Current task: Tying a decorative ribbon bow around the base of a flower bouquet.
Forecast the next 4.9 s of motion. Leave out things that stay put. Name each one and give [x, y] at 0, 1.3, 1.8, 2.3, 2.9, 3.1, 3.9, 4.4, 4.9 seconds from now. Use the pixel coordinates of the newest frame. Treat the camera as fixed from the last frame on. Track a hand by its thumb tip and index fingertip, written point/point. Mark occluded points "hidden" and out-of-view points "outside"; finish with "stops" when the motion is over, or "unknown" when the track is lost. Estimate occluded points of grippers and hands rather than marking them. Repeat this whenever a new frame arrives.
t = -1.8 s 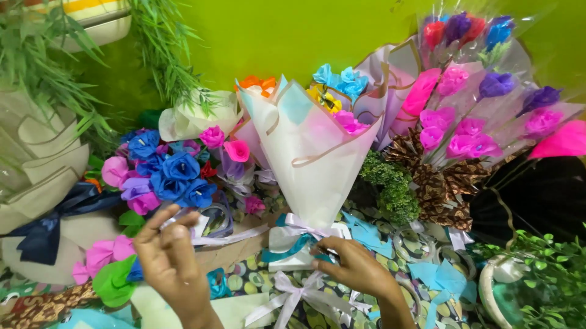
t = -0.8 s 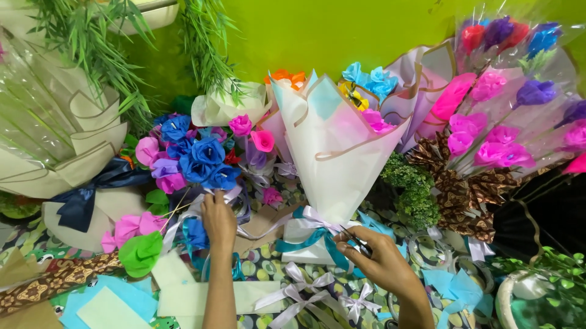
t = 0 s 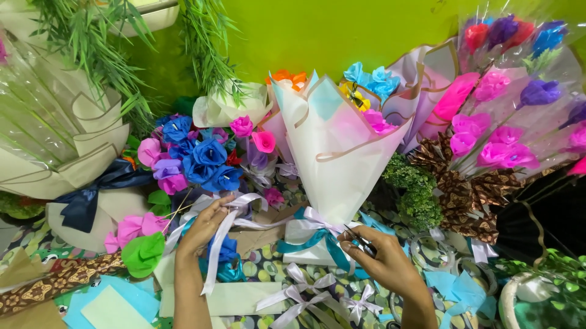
single blue paper flower: [223, 249] [269, 236] [133, 247] stops
long tangled lavender ribbon: [224, 212] [217, 213] [217, 213] [234, 207] [240, 200] [235, 194] [211, 214] [222, 213] [226, 214]
left hand: [227, 209]/[236, 197] [254, 206]/[256, 200] [169, 221]/[177, 206] [241, 209]/[235, 196] [244, 204]/[238, 201] [236, 210]/[232, 197] [215, 227]/[207, 217] [230, 214]/[219, 207] [220, 215]/[221, 204]

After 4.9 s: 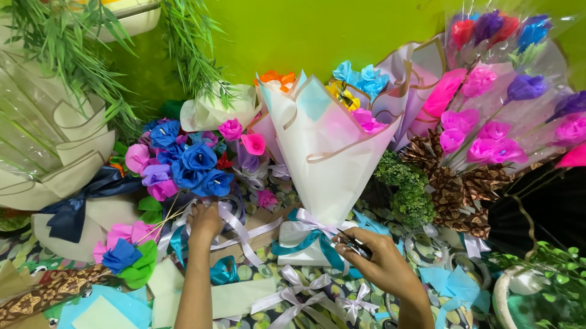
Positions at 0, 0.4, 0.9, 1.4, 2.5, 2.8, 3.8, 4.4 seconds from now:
small black-handled scissors: [355, 246] [357, 246] [358, 244] [355, 244] [362, 241] [366, 238] [430, 213] [400, 291]
long tangled lavender ribbon: [220, 218] [208, 224] stops
short lavender satin ribbon: hidden hidden hidden [265, 192] [267, 181] [281, 198] [352, 225] [332, 230]
small magenta paper flower: [266, 198] [266, 198] [253, 172] hidden [269, 201] stops
left hand: [214, 218]/[215, 207] [268, 224]/[270, 215] [249, 184]/[255, 173] [264, 202]/[270, 191] [260, 177]/[257, 181] [273, 193]/[273, 199] [327, 237]/[328, 237] [322, 235]/[327, 229]
right hand: [338, 248]/[333, 244] [340, 247]/[334, 243] [341, 246]/[335, 242] [338, 245]/[333, 243] [342, 243]/[337, 242] [344, 237]/[338, 231] [399, 208]/[412, 193] [396, 209]/[388, 207]

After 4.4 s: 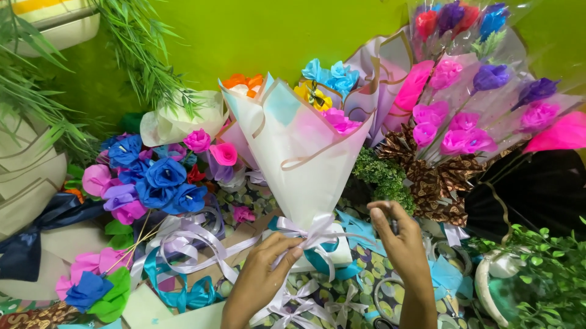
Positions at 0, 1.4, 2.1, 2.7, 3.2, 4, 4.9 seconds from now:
short lavender satin ribbon: [311, 240] [310, 245] [299, 238] [306, 235] [320, 223] [319, 235] [314, 226]
left hand: [301, 248]/[307, 239] [293, 242]/[302, 239] [317, 245]/[317, 234] [318, 236]/[326, 226] [327, 230]/[318, 239] [299, 229]/[301, 226] [321, 240]/[308, 212]
right hand: [375, 212]/[367, 209] [338, 240]/[332, 242] [324, 241]/[322, 242] [328, 242]/[331, 208] [342, 237]/[338, 222] [332, 240]/[330, 242] [331, 240]/[319, 226]

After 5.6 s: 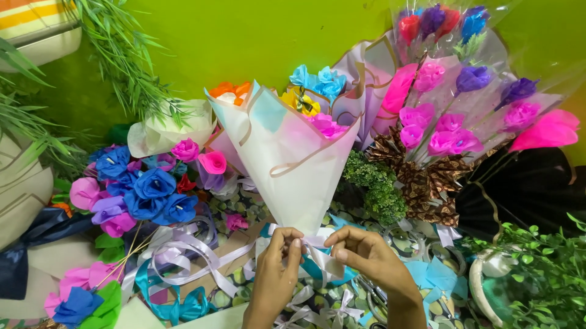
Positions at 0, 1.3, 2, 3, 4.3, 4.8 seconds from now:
short lavender satin ribbon: [316, 249] [339, 230] [324, 256] [314, 245] [318, 238] [322, 248]
left hand: [297, 241]/[302, 241] [292, 248]/[306, 254] [273, 230]/[281, 250] [296, 237]/[294, 212] [317, 248]/[319, 226] [311, 240]/[307, 216]
right hand: [334, 249]/[325, 246] [400, 207]/[400, 214] [373, 214]/[374, 213] [335, 220]/[329, 213] [326, 234]/[314, 252] [330, 239]/[320, 247]

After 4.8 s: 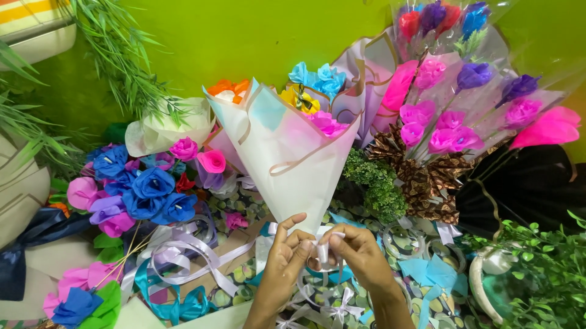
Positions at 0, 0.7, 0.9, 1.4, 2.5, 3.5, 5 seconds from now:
short lavender satin ribbon: [321, 247] [309, 239] [312, 241] [313, 236] [297, 238] [328, 230] [307, 239]
left hand: [310, 239]/[307, 215] [299, 230]/[322, 230] [305, 234]/[319, 242] [291, 231]/[300, 236] [282, 234]/[273, 242] [307, 237]/[305, 226] [315, 242]/[316, 230]
right hand: [330, 238]/[319, 246] [318, 243]/[311, 233] [321, 247]/[315, 239] [337, 226]/[329, 225] [319, 253]/[314, 242] [346, 219]/[339, 214] [317, 234]/[314, 243]

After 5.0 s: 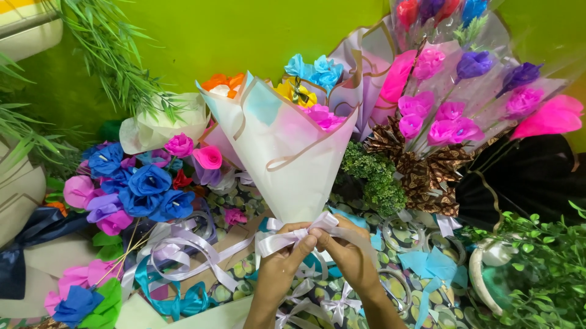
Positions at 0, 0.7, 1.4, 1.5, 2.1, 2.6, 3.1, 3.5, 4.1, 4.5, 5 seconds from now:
left hand: [313, 237]/[313, 226] [294, 227]/[300, 227] [295, 226]/[301, 234] [294, 226]/[299, 235] [280, 227]/[289, 235] [295, 228]/[297, 225] [285, 227]/[280, 247] [294, 228]/[303, 225] [282, 226]/[289, 221] [277, 229]/[289, 237] [310, 233]/[313, 226]
right hand: [314, 230]/[311, 239] [340, 249]/[333, 222] [325, 225]/[323, 231] [323, 222]/[320, 231] [337, 216]/[332, 227] [318, 232]/[313, 234] [307, 257]/[310, 262] [314, 236]/[311, 233] [318, 240]/[307, 242] [329, 221]/[317, 230] [324, 222]/[310, 228]

